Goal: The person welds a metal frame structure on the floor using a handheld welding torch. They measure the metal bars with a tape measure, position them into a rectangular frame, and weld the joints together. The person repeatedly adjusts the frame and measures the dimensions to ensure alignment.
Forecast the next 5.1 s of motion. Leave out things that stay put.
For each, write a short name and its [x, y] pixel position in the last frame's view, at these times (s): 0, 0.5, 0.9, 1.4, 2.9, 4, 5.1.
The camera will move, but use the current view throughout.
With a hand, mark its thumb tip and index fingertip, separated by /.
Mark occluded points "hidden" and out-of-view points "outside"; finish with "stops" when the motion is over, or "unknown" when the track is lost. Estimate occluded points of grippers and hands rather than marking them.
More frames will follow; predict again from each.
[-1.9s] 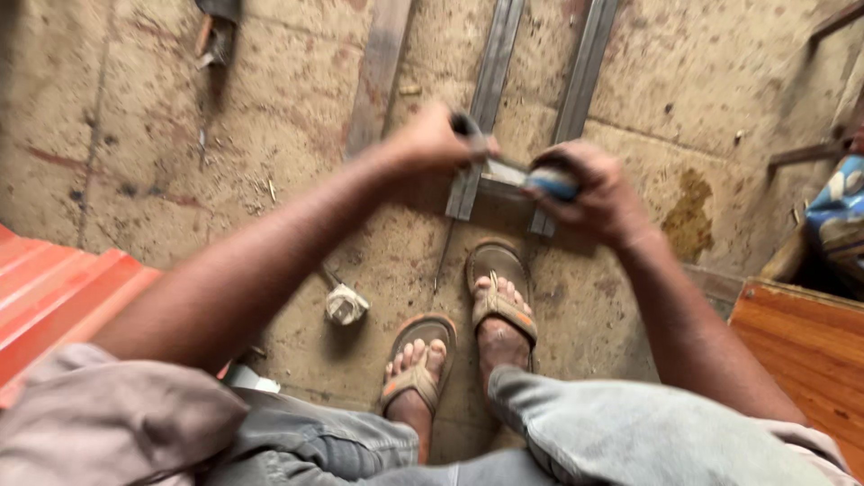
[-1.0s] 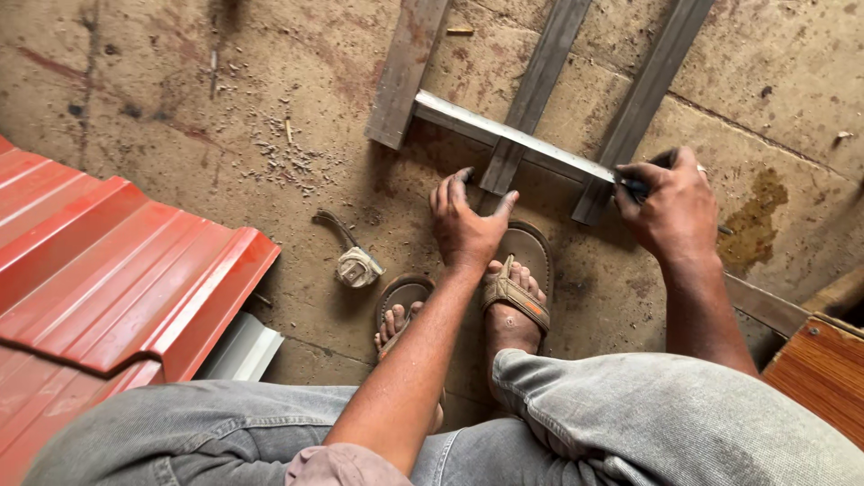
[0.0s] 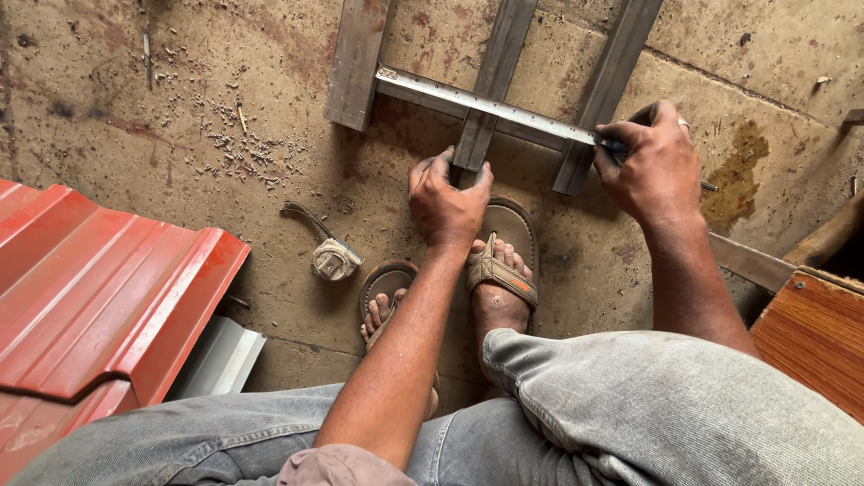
gray square metal tube: [497, 78] [502, 86] [512, 88] [513, 91] [500, 96] [480, 91] [482, 92]
left hand: [484, 167]/[452, 151] [491, 170]/[457, 154] [495, 170]/[462, 155] [495, 171]/[463, 156] [485, 166]/[455, 152] [468, 158]/[440, 147] [471, 159]/[443, 148]

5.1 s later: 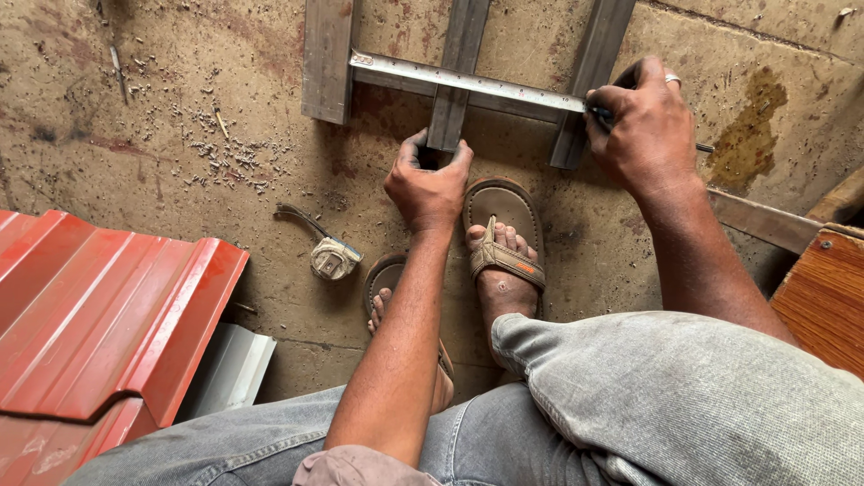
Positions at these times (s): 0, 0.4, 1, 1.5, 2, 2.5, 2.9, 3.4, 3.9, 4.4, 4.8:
blue tape measure: [602, 112] [602, 110] [602, 111] [740, 62] [713, 138] [686, 144] [682, 148] [682, 144] [673, 143] [751, 138] [750, 150]
gray square metal tube: [458, 70] [456, 71] [458, 69] [468, 54] stops
gray square metal tube: [591, 81] [591, 81] [591, 81] [591, 81] [591, 81] [591, 81] [591, 81] [568, 102] [563, 101] stops
left hand: [459, 142]/[429, 133] [459, 141]/[429, 135] [461, 141]/[429, 134] [483, 148]/[432, 152] [570, 187]/[522, 159] [586, 174]/[533, 153] [576, 162]/[546, 154] [554, 155]/[536, 146] [551, 154]/[536, 144] [551, 154]/[539, 143] [552, 154]/[545, 144]
right hand: [588, 124]/[594, 105] [588, 125]/[594, 104] [590, 124]/[596, 102] [710, 69]/[722, 47] [698, 144]/[701, 127] [678, 155]/[674, 132] [674, 157]/[673, 140] [672, 156]/[672, 145] [662, 157]/[664, 142] [723, 140]/[732, 119] [737, 156]/[737, 138]

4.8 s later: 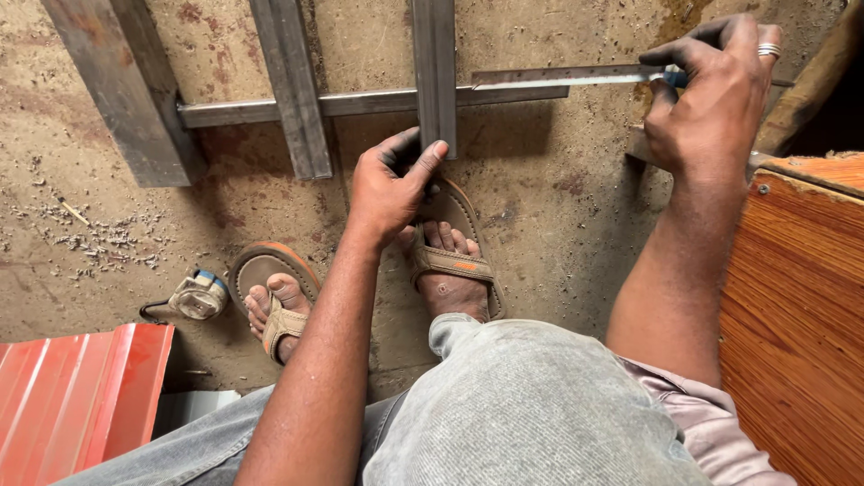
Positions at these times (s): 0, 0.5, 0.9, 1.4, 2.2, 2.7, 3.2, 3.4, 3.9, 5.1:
blue tape measure: [674, 78] [614, 99] [618, 98] outside [577, 65] [503, 103] [503, 100] [503, 96] [503, 96] [493, 98]
gray square metal tube: [293, 84] [293, 84] [293, 84] [293, 84] [293, 84] [293, 84] [282, 61] [286, 60] [296, 67] [307, 71]
gray square metal tube: [436, 76] [433, 55] [437, 47] [422, 36] stops
left hand: [442, 148]/[438, 133] [441, 148]/[440, 135] [454, 141]/[446, 136] outside [248, 169]/[227, 165] [299, 173]/[300, 155] [308, 167]/[307, 153] [311, 166]/[310, 152] [317, 161]/[315, 148] [319, 162]/[317, 150]
right hand: [661, 88]/[656, 67] [612, 115]/[608, 92] [610, 110]/[610, 91] outside [572, 92]/[563, 69] [489, 120]/[482, 102] [484, 117]/[485, 107] [485, 115]/[486, 104] [485, 113]/[485, 103] [476, 112]/[479, 103]

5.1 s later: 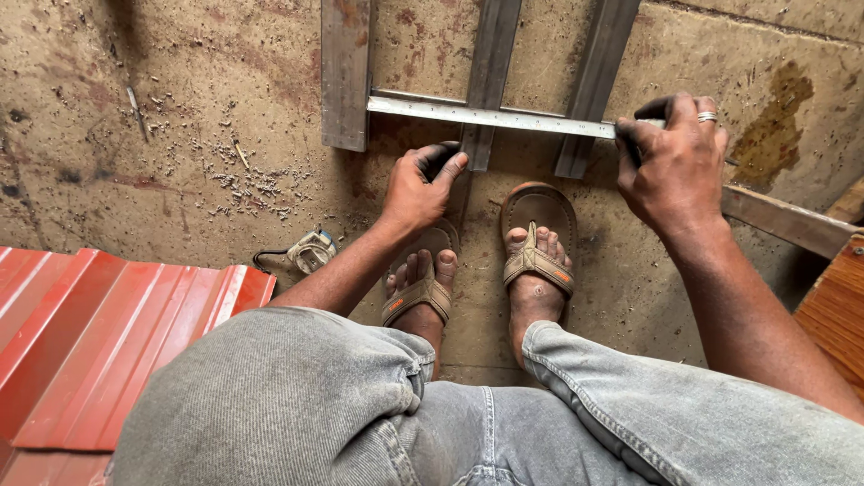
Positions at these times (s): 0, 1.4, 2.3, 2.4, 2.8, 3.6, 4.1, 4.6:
blue tape measure: [637, 135] [743, 127] [727, 128] [730, 128] [719, 127] [710, 125] [778, 120] [719, 144]
gray square metal tube: [487, 81] [504, 52] stops
gray square metal tube: [593, 85] [593, 85] [597, 80] [599, 81] [602, 85] [609, 87] [610, 83] [603, 83]
left hand: [462, 159]/[455, 149] [502, 202]/[453, 188] [596, 164]/[553, 146] [595, 165]/[556, 148] [601, 166]/[560, 148] [609, 169]/[564, 141] stops
right hand: [618, 143]/[622, 137] [737, 145]/[732, 134] [714, 152]/[712, 127] [714, 151]/[714, 128] [708, 148]/[707, 124] [698, 141]/[697, 121] [772, 129]/[765, 104] [710, 165]/[709, 140]

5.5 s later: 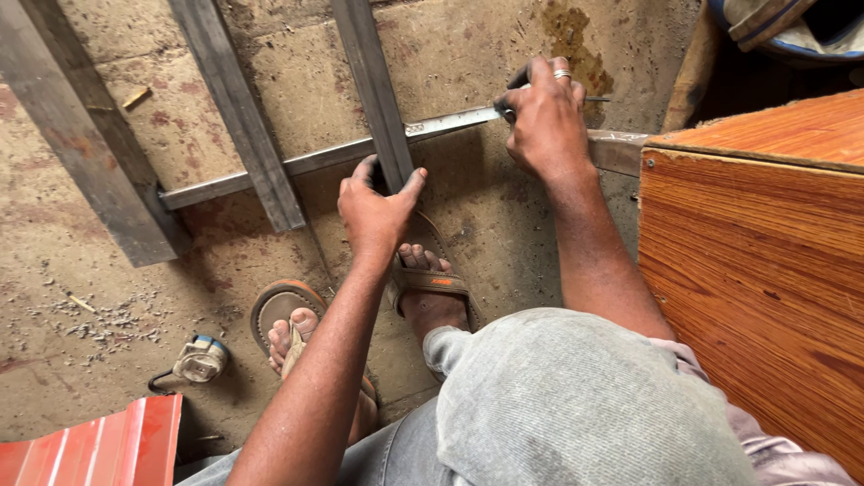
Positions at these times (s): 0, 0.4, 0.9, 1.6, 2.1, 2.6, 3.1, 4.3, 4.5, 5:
blue tape measure: [512, 108] [501, 59] [434, 30] [431, 116] [414, 127] [533, 79] [514, 91] [550, 62] [544, 78] [527, 104]
gray square metal tube: [377, 94] [364, 77] stops
left hand: [421, 174]/[376, 162] [379, 134]/[318, 113] [136, 186]/[141, 219] [198, 283]/[164, 289] [226, 302]/[186, 311] [227, 291]/[187, 304] [221, 291]/[189, 289] [210, 288]/[181, 279] [204, 287]/[174, 277] [201, 285]/[173, 276]
right hand: [512, 126]/[505, 109] [490, 72]/[481, 51] [423, 53]/[404, 21] [440, 135]/[414, 117] [420, 147]/[403, 129] [535, 100]/[519, 78] [517, 113]/[498, 93] [549, 68]/[522, 49] [540, 97]/[527, 76] [523, 131]/[513, 103]

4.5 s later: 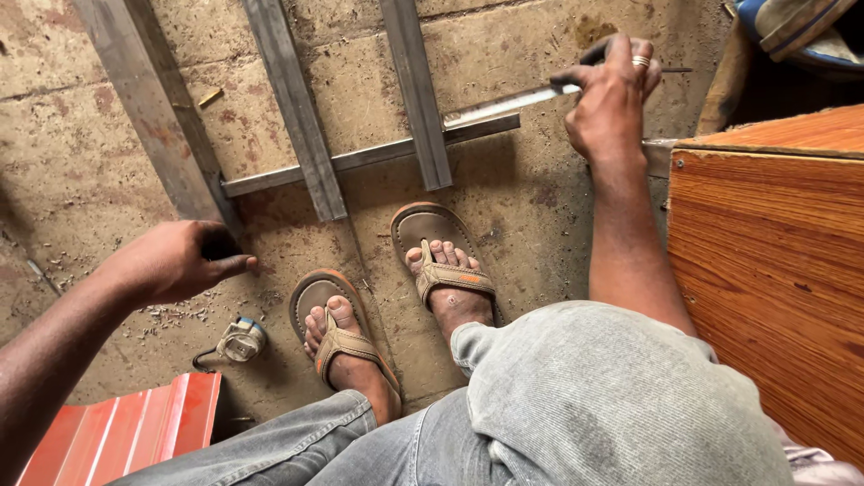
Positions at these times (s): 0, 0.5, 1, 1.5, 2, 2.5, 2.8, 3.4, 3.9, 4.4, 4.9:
blue tape measure: [575, 85] [558, 110] [574, 100] [581, 66] [315, 197] [241, 288] [342, 301] [319, 281] [301, 320] [270, 303] [268, 299]
left hand: [253, 266]/[226, 257] [250, 264]/[225, 256] [257, 262]/[232, 253] [254, 305]/[221, 313] [243, 313]/[254, 304] [215, 285]/[221, 283] [166, 196]/[133, 181] [323, 273]/[311, 256] [301, 306]/[305, 311] [271, 293]/[274, 300] [268, 288]/[269, 297]
right hand: [571, 103]/[559, 83] [553, 136]/[545, 109] [575, 115]/[559, 77] [574, 67]/[578, 50] [328, 230]/[297, 191] [208, 319]/[201, 271] [312, 292]/[336, 279] [316, 227]/[326, 229] [302, 199]/[310, 192] [297, 208]/[303, 201] [302, 217]/[308, 210]

